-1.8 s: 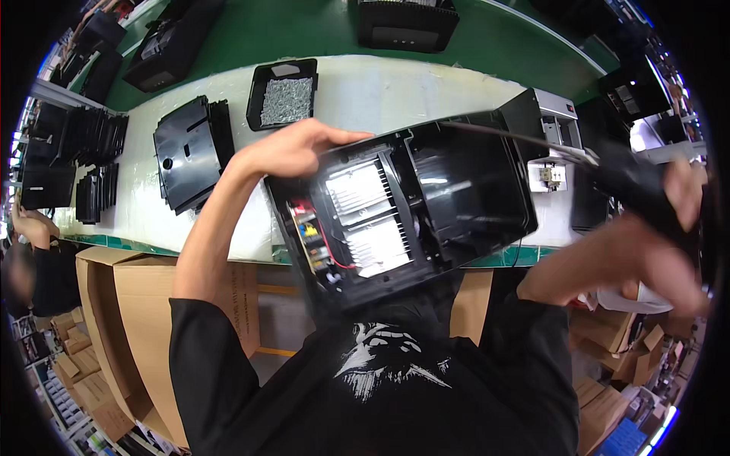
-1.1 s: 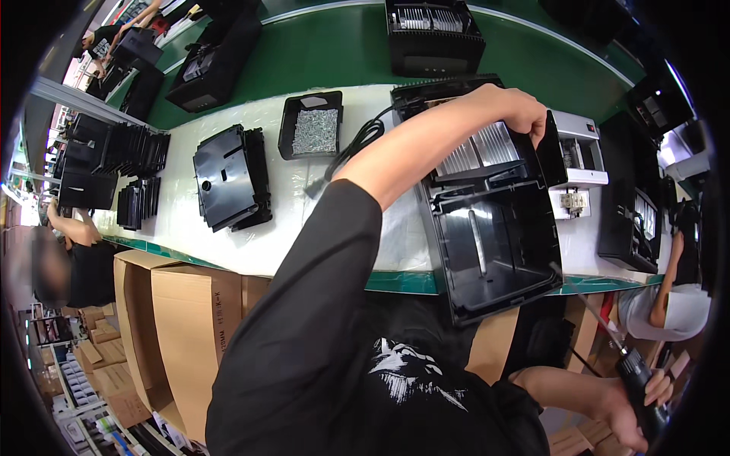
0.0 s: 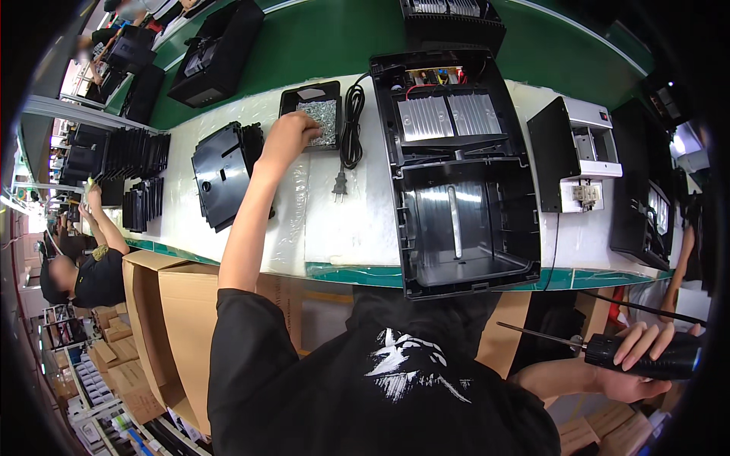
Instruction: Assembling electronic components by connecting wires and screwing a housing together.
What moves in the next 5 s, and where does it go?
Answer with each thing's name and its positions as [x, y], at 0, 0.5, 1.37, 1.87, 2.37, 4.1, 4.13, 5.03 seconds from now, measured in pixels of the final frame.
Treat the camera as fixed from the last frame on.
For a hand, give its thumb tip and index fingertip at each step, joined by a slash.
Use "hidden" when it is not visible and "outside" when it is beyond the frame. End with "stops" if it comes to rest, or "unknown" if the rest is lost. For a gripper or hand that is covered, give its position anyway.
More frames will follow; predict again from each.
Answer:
black electric screwdriver: [636, 353] [641, 366] [630, 393] [625, 392] hidden [607, 316] [607, 315] [642, 418]
left hand: [318, 132]/[318, 124] [328, 126]/[327, 124] [454, 264]/[461, 255] [482, 286]/[500, 280] [468, 260]/[476, 248] [466, 257]/[466, 248] [467, 257]/[467, 248] [473, 262]/[478, 247]

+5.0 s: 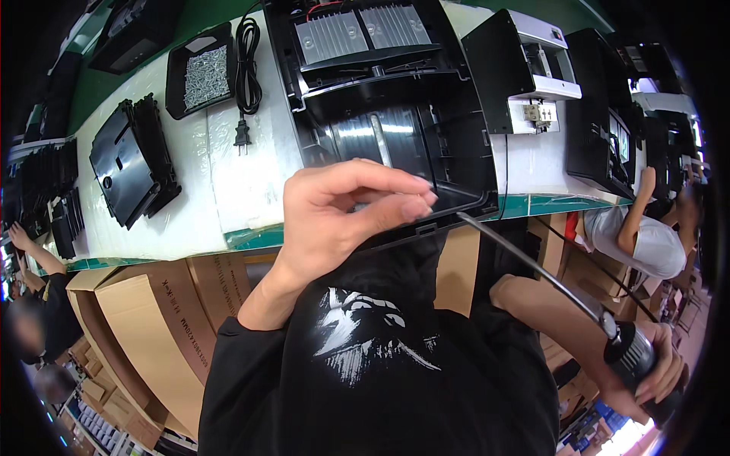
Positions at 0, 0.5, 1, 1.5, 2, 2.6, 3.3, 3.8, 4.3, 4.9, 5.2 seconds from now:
black plastic housing with heat sinks: [386, 103] [386, 103] [386, 103] [386, 103] [386, 103] [386, 103] [386, 103] [386, 103] [373, 90] hidden outside
black electric screwdriver: [636, 363] [638, 354] [609, 358] [458, 340] [404, 322] [378, 323] [648, 218] [564, 141] [553, 130] [553, 154] [553, 154]
left hand: [412, 202]/[417, 182] [391, 216]/[404, 201] [347, 222]/[362, 189] [372, 256]/[371, 223] [377, 258]/[377, 226] [384, 255]/[384, 225] [269, 150]/[255, 133] [287, 130]/[255, 97] [283, 125]/[260, 96] outside outside
right hand: [640, 432]/[654, 399] [633, 419]/[639, 388] [632, 435]/[645, 401] [438, 429]/[497, 409] [378, 347]/[417, 348] [473, 424]/[355, 348] [660, 197]/[659, 178] [548, 146]/[578, 143] [537, 157]/[550, 147] unknown

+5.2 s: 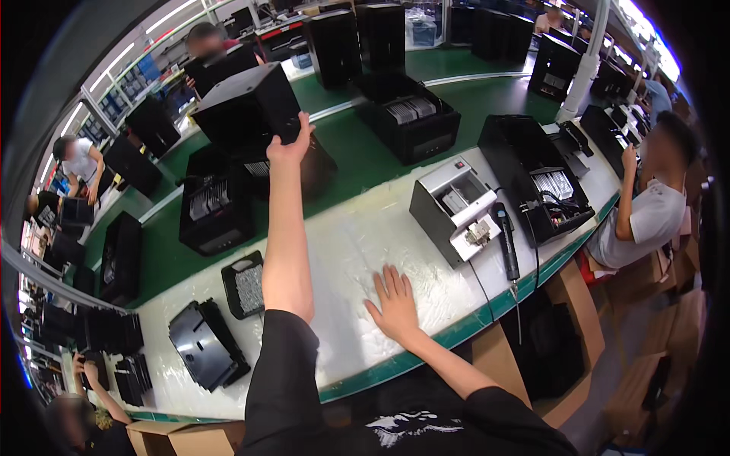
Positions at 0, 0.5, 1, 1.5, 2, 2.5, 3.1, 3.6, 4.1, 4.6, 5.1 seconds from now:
black plastic housing with heat sinks: [257, 120] [232, 138] stops
black plastic housing with heat sinks: [217, 203] [217, 203] [217, 203] [194, 203] [163, 215] [285, 283] [350, 306] [338, 312] [337, 308] [334, 317] [334, 317]
bundled black power cord: hidden hidden hidden hidden hidden [274, 229] [274, 229] [303, 284] [410, 219] [492, 342] [424, 342]
left hand: [278, 137]/[299, 121] [242, 154]/[257, 136] [191, 246]/[184, 225] [187, 224]/[179, 210] [133, 200]/[128, 182] [309, 399]/[320, 385] [388, 394]/[399, 375] [389, 397]/[395, 374] [391, 405]/[396, 377] [424, 358]/[426, 330] [407, 361]/[412, 342]
right hand: [370, 300]/[378, 277] [352, 308]/[356, 286] [355, 306]/[359, 284] [354, 306]/[356, 284] [335, 310]/[338, 288] [346, 275]/[307, 290] [387, 275]/[383, 262] [311, 298]/[311, 277] [412, 251]/[415, 210] [497, 356]/[515, 345] [448, 378]/[457, 354]

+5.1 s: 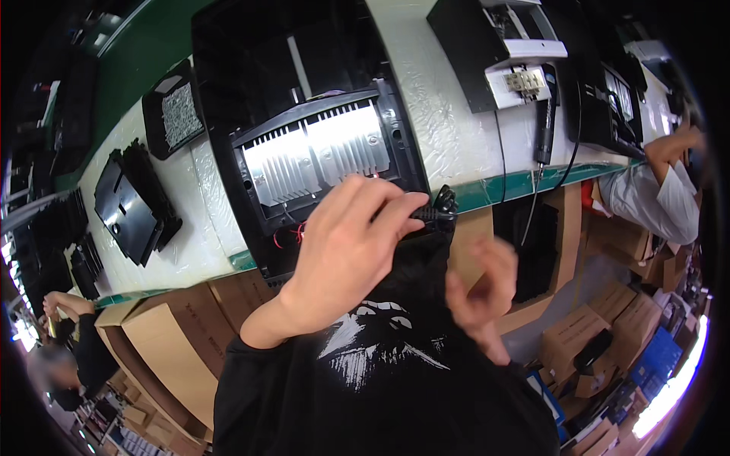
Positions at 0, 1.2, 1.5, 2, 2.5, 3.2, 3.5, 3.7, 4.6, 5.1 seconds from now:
black plastic housing with heat sinks: [308, 131] [309, 132] [307, 136] [324, 139] [314, 146] stops
bundled black power cord: [443, 210] [449, 228] [431, 225] hidden hidden [455, 223] stops
black plastic divider panel: [128, 205] [128, 205] [128, 205] [128, 205] [120, 206] [345, 57] [318, 81] [323, 87] [339, 105] [336, 82]
left hand: [402, 226]/[419, 200] [403, 222]/[400, 212] [416, 242]/[413, 227] [210, 194]/[166, 177] [151, 205]/[105, 213] [217, 185]/[122, 123] [187, 139]/[172, 93] [193, 140]/[185, 97] [268, 140]/[287, 105] [272, 158]/[298, 124]
right hand: [447, 269]/[474, 243] [434, 217]/[444, 217] [440, 227]/[448, 227] [463, 211]/[455, 222] [479, 205]/[474, 208] [407, 120]/[429, 44] [379, 92]/[391, 56] [377, 98]/[390, 64] [371, 104]/[363, 79] [504, 86]/[520, 68]

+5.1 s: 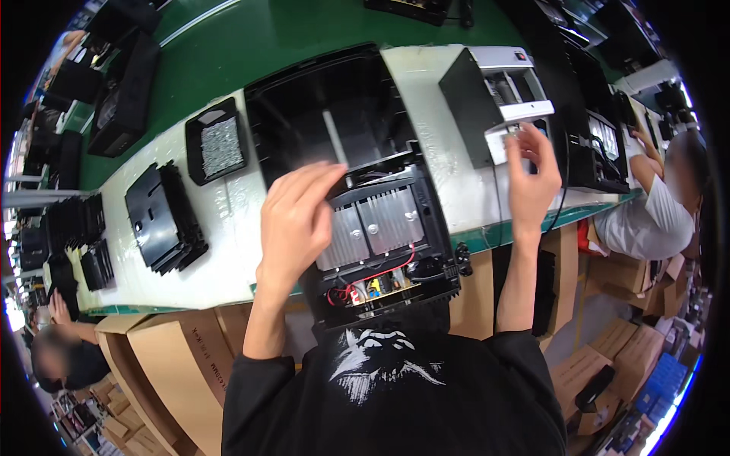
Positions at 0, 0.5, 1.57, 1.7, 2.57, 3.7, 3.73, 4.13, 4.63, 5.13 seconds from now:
black electric screwdriver: [539, 160] [542, 152] [614, 333] [617, 328] [625, 339] [623, 315] [623, 316] [609, 336] [575, 374] [573, 375]
black plastic housing with heat sinks: [354, 185] [351, 186] [366, 162] stops
left hand: [315, 196]/[340, 170] [305, 256]/[286, 207] [236, 153]/[242, 122] [238, 151]/[240, 128] [231, 142]/[229, 135] [237, 141]/[233, 132] [237, 142]/[233, 133] [265, 181]/[275, 157] [306, 217]/[313, 188] [318, 207]/[324, 183]
right hand: [506, 145]/[520, 128] [536, 162]/[556, 153] [618, 383]/[645, 341] [629, 378]/[649, 335] [647, 395]/[650, 365] [653, 401]/[670, 345] [654, 402]/[672, 346] [637, 433]/[644, 381] outside/[619, 444] outside/[626, 441]

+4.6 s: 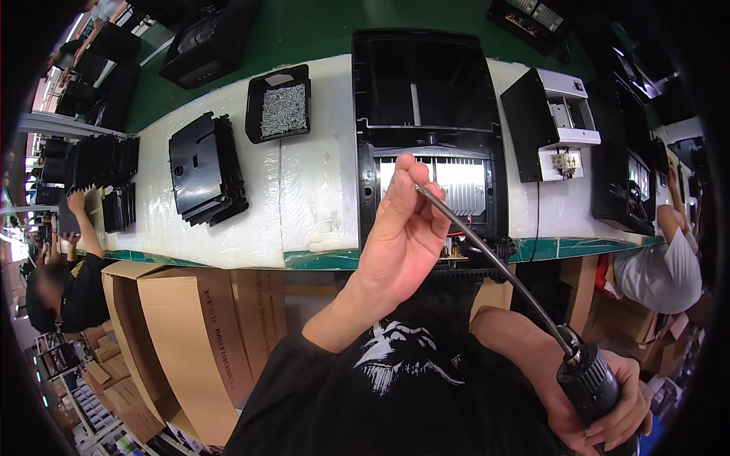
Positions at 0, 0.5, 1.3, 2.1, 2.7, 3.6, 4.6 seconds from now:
black electric screwdriver: [590, 385] [587, 386] [624, 390] [583, 332] [579, 318] [635, 377] [618, 370]
left hand: [384, 179]/[396, 153] [399, 172]/[409, 150] [377, 213]/[380, 191] [422, 226]/[429, 211] [417, 218]/[420, 205] [435, 246]/[440, 233] [431, 251]/[438, 242]

